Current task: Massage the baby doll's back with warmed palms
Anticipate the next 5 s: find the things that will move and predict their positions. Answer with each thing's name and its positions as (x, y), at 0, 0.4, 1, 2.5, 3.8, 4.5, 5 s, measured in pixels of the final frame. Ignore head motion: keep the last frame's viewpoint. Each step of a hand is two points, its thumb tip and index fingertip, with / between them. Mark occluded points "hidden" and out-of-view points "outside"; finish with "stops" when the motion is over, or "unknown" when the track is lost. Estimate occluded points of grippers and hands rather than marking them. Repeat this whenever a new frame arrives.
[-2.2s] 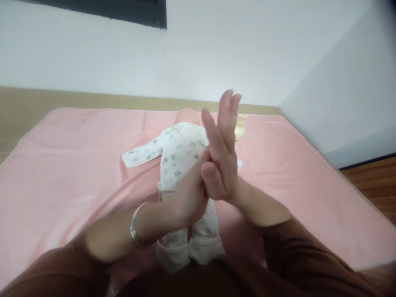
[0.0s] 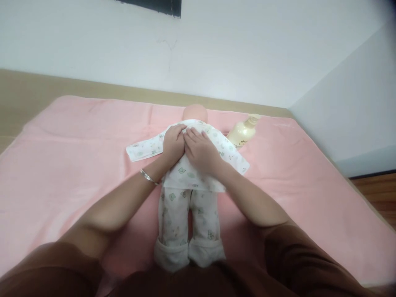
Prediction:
left hand: (180, 134)/(187, 128) (180, 133)/(186, 128) (182, 131)/(186, 126) (187, 131)/(187, 137) (187, 134)/(189, 136) (189, 135)/(189, 142) (189, 134)/(189, 136)
right hand: (187, 146)/(184, 133) (187, 148)/(190, 132) (187, 150)/(188, 133) (195, 138)/(198, 140) (195, 141)/(196, 139) (199, 137)/(199, 139) (197, 135)/(200, 126)

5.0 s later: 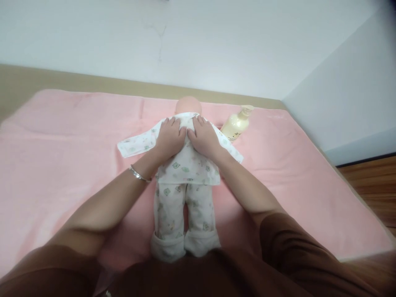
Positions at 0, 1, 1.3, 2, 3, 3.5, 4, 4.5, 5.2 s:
left hand: (181, 128)/(183, 130) (182, 129)/(185, 132) (183, 130)/(188, 130) (180, 128)/(182, 121) (183, 131)/(185, 137) (181, 129)/(185, 135) (183, 132)/(185, 132) (184, 132)/(187, 128) (177, 127)/(182, 121)
right hand: (190, 129)/(193, 120) (190, 130)/(191, 121) (190, 130)/(193, 123) (189, 130)/(190, 118) (193, 125)/(195, 127) (189, 131)/(192, 133) (191, 128)/(193, 127) (191, 127)/(193, 122) (201, 127)/(191, 116)

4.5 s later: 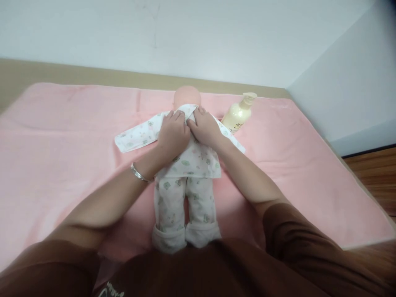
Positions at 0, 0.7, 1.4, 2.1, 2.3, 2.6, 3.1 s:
left hand: (182, 124)/(186, 120) (175, 119)/(181, 113) (175, 119)/(180, 114) (179, 117)/(183, 121) (173, 113)/(178, 110) (201, 84)/(211, 89) (213, 68)/(243, 82)
right hand: (190, 119)/(192, 114) (200, 119)/(189, 107) (187, 120)/(183, 109) (185, 122)/(179, 109) (186, 124)/(178, 114) (225, 85)/(227, 52) (238, 78)/(231, 100)

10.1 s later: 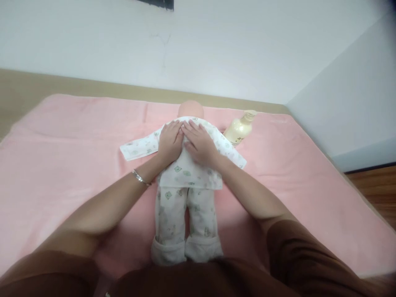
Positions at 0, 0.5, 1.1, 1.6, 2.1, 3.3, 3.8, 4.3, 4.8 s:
left hand: (180, 130)/(184, 124) (180, 131)/(184, 125) (181, 132)/(184, 125) (181, 132)/(183, 125) (179, 133)/(183, 125) (176, 127)/(182, 123) (186, 135)/(184, 126) (189, 139)/(188, 132) (184, 131)/(182, 126)
right hand: (187, 142)/(181, 129) (185, 147)/(180, 131) (183, 148)/(174, 133) (181, 153)/(172, 135) (182, 149)/(179, 133) (183, 141)/(181, 127) (193, 129)/(202, 128) (193, 128)/(199, 130) (193, 135)/(192, 132)

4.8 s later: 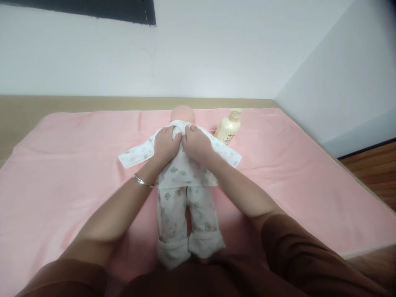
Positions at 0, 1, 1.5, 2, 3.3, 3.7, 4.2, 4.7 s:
left hand: (178, 134)/(176, 130) (175, 134)/(178, 135) (177, 137)/(180, 140) (177, 134)/(177, 131) (178, 138)/(179, 143) (178, 136)/(179, 138) (178, 136)/(177, 131) (182, 141)/(183, 137)
right hand: (186, 137)/(185, 134) (184, 138)/(187, 132) (183, 136)/(189, 131) (184, 135)/(188, 126) (186, 132)/(188, 129) (187, 139)/(188, 139) (186, 132)/(188, 125) (185, 133)/(187, 128)

